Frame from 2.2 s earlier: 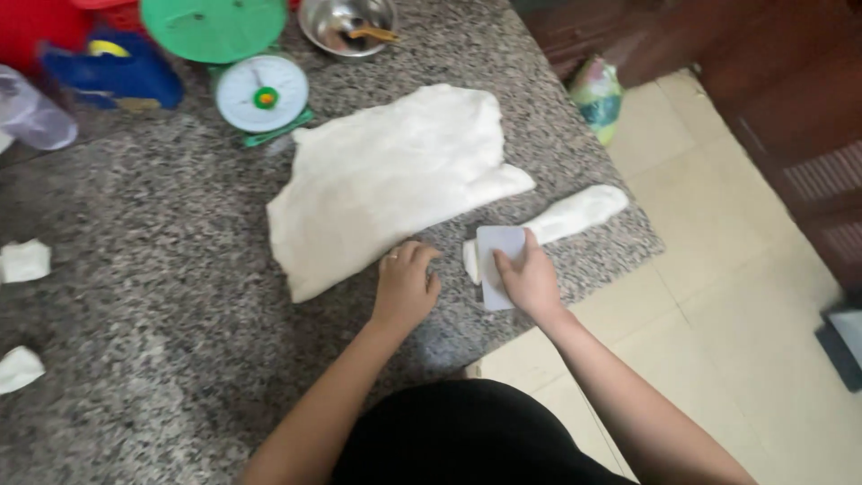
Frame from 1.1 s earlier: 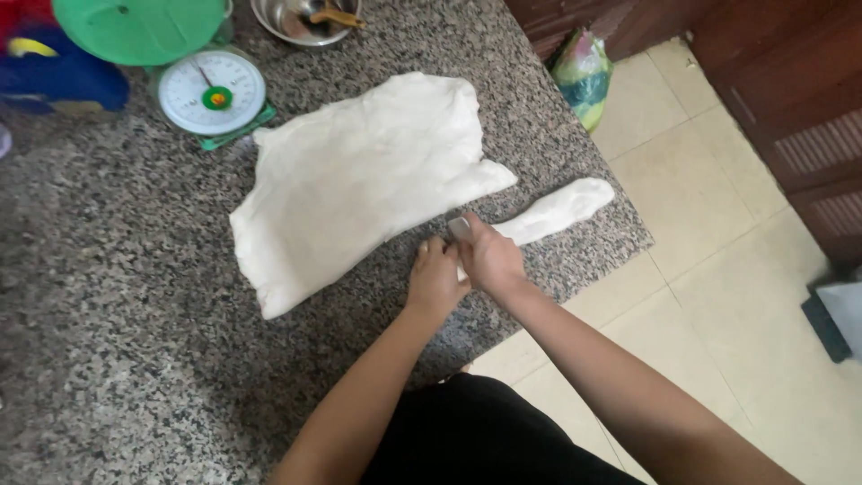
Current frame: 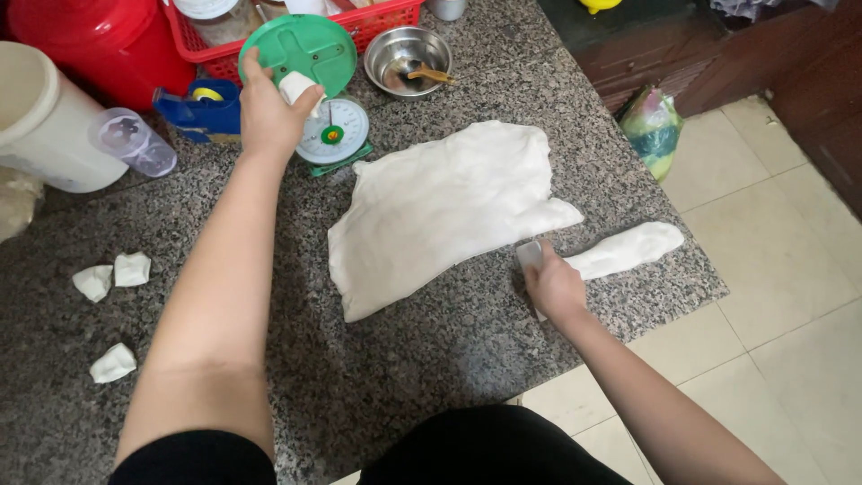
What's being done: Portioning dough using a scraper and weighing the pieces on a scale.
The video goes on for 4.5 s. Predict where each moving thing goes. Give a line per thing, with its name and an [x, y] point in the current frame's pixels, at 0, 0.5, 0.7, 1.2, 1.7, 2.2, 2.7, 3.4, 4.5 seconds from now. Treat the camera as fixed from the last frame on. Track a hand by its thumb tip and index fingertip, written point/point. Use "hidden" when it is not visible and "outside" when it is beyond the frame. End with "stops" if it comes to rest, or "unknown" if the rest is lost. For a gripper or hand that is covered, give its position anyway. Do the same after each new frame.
white plastic dough scraper: [531, 265] [527, 268] [524, 264] [502, 297] [491, 274] [498, 274] [499, 273] [499, 280] [537, 283]
small dough piece: [300, 92] [324, 115] [452, 253] [475, 295] [469, 284] [298, 84] [299, 82] [293, 87] [167, 320]
left hand: [315, 95]/[253, 50] [339, 140]/[312, 101] [467, 241]/[450, 240] [483, 292]/[464, 290] [474, 284]/[459, 272] [300, 80]/[270, 59] [288, 73]/[264, 71] [306, 101]/[278, 74] [459, 309]/[466, 287]
right hand: [535, 269]/[544, 242] [531, 272]/[543, 244] [522, 270]/[535, 247] [500, 294]/[510, 269] [494, 282]/[500, 258] [503, 283]/[512, 254] [504, 282]/[515, 253] [502, 284]/[513, 255] [531, 272]/[551, 256]

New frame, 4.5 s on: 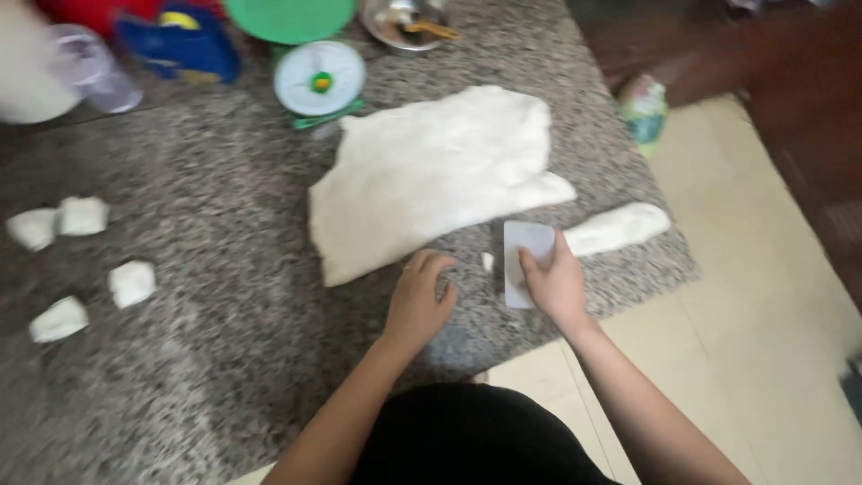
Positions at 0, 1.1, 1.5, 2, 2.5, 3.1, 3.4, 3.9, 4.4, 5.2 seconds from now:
white plastic dough scraper: [525, 263] [533, 229] [536, 222] [536, 225] [536, 227] [535, 228] [534, 229] [481, 265] [466, 240] [514, 240]
small dough piece: hidden hidden [500, 218] [276, 25] [279, 34] [289, 52] [453, 259] [449, 263] [450, 268] [293, 20]
left hand: [447, 286]/[455, 264] [525, 267]/[516, 232] [507, 232]/[499, 197] [295, 46]/outside [301, 45]/outside [308, 72]/[265, 11] [469, 262]/[447, 251] [462, 267]/[439, 261] [463, 280]/[446, 267] [289, 28]/outside
right hand: [521, 251]/[541, 236] [535, 236]/[542, 211] [537, 233]/[545, 213] [540, 237]/[549, 215] [540, 241]/[547, 214] [539, 242]/[548, 212] [533, 241]/[545, 217] [480, 265]/[490, 245] [466, 252]/[470, 227] [518, 252]/[529, 231]

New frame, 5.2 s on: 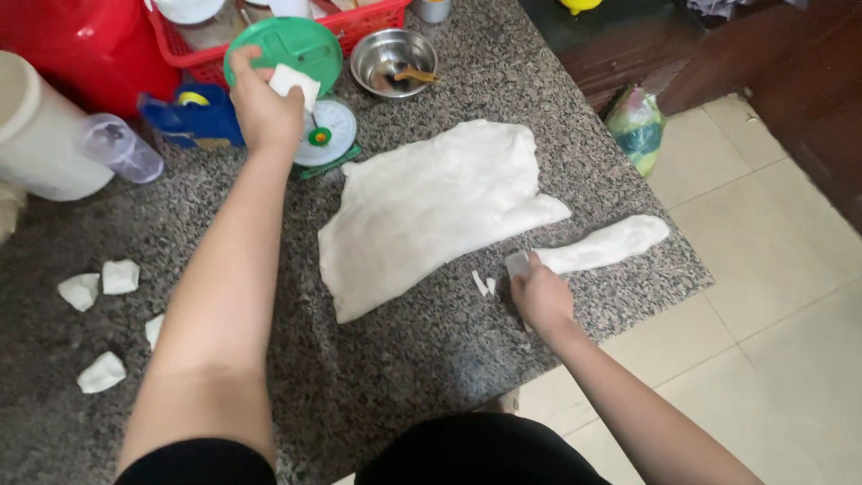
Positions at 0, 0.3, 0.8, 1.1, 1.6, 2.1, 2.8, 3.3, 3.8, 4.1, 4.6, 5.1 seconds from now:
white plastic dough scraper: [517, 269] [518, 273] [517, 273] [519, 275] [517, 285] [520, 290] [589, 254] [564, 245] stops
long strip of dough: [603, 245] [603, 245] [603, 245] [603, 245] [603, 245] [603, 245] [620, 238] stops
small dough piece: [295, 86] [298, 94] [298, 94] [305, 100] [164, 252] [109, 410] stops
small dough piece: hidden hidden hidden hidden hidden hidden hidden hidden [515, 231] [315, 76] [282, 97] [281, 99]
left hand: [292, 93]/[257, 51] [291, 95]/[258, 63] [298, 92]/[262, 65] [312, 122]/[287, 67] [206, 239]/[135, 240] [205, 402]/[157, 410] [544, 278]/[545, 246] [558, 272]/[544, 243] [523, 242]/[506, 213] [321, 89]/[294, 67] [305, 105]/[264, 84] [306, 106]/[263, 85]
right hand: [521, 281]/[532, 259] [522, 282]/[533, 258] [523, 282]/[533, 258] [523, 283]/[535, 258] [514, 286]/[530, 262] [514, 287]/[531, 273] [586, 250]/[606, 231] [565, 255]/[570, 228] [568, 247]/[574, 226] [564, 250]/[571, 223] [561, 253]/[574, 234] [561, 253]/[576, 233]

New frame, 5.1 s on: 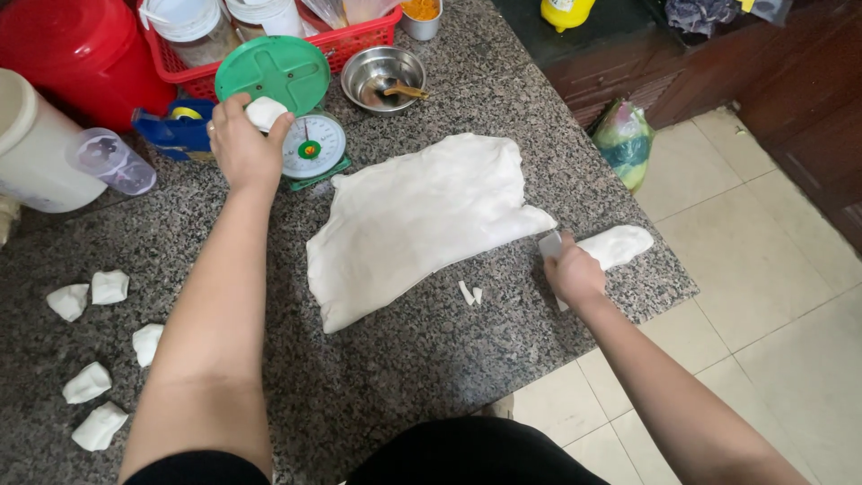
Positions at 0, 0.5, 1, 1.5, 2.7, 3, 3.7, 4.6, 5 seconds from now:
white plastic dough scraper: [551, 251] [545, 247] [549, 246] [550, 246] [549, 249] [548, 249] [548, 250] [559, 260] [559, 267]
small dough piece: [265, 113] [350, 170] [464, 298] [286, 86] [278, 101] [275, 104] [276, 107] [290, 273] [141, 404]
left hand: [290, 119]/[247, 99] [364, 192]/[337, 159] [468, 321]/[467, 286] [307, 101]/[271, 98] [268, 85]/[242, 89] [261, 101]/[237, 99] [262, 99]/[242, 101] [291, 271]/[283, 277] [209, 387]/[202, 393]

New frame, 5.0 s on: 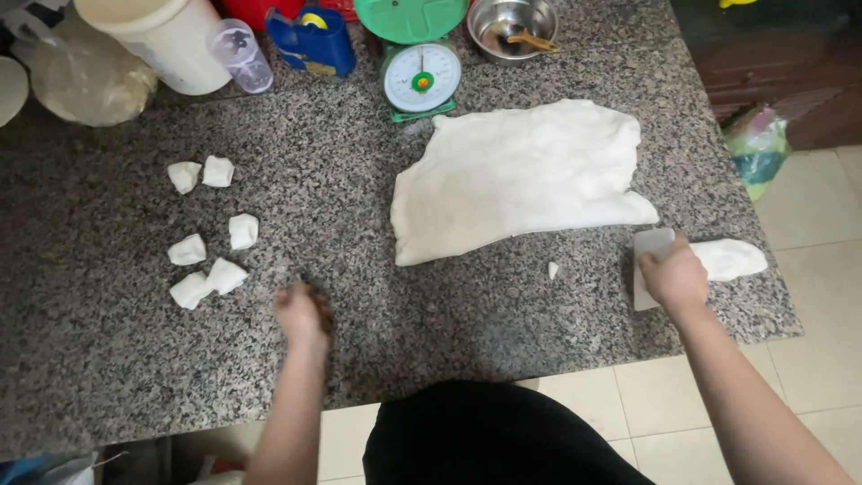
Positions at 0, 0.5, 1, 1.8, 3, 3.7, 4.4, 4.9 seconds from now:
white plastic dough scraper: [651, 261] [648, 286] [791, 397] [728, 360] [577, 280] [562, 278] [558, 267] [556, 268]
long strip of dough: [725, 259] [725, 259] [773, 245] [689, 258] [637, 280] [644, 274] stops
left hand: [297, 285]/[290, 289] [514, 299]/[516, 289] [718, 270]/[702, 223] [624, 271]/[608, 230] [558, 317]/[547, 285] [559, 331]/[550, 300] [421, 50]/[414, 19] [420, 59]/[405, 23]
right hand: [647, 256]/[670, 247] [646, 285]/[667, 276] [796, 379]/[809, 384] [727, 343]/[742, 343] [580, 292]/[586, 269] [563, 291]/[568, 268] [563, 281]/[572, 257] [562, 284]/[570, 258]

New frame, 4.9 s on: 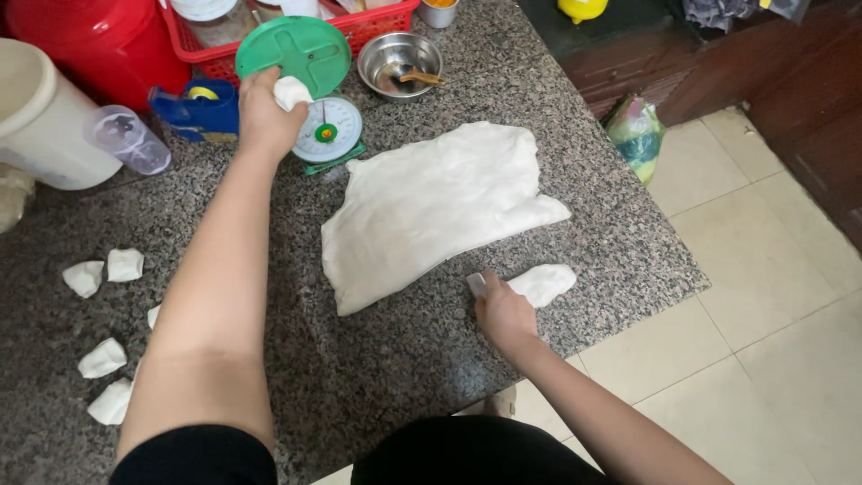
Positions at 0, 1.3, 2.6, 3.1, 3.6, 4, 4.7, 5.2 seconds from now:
white plastic dough scraper: [477, 287] [495, 306] [485, 293] [485, 292] [487, 294] [486, 294] [490, 301] [492, 304]
small dough piece: [292, 93] [457, 291] [291, 77] [285, 77] [285, 82] [280, 77] [330, 241] [93, 434]
left hand: [300, 106]/[275, 72] [463, 311]/[465, 284] [306, 93]/[248, 31] [300, 78]/[253, 46] [292, 68]/[250, 50] [294, 69]/[252, 57] [349, 243]/[329, 240] [42, 446]/[54, 462]
right hand: [485, 301]/[488, 274] [487, 296]/[509, 279] [488, 291]/[507, 265] stops

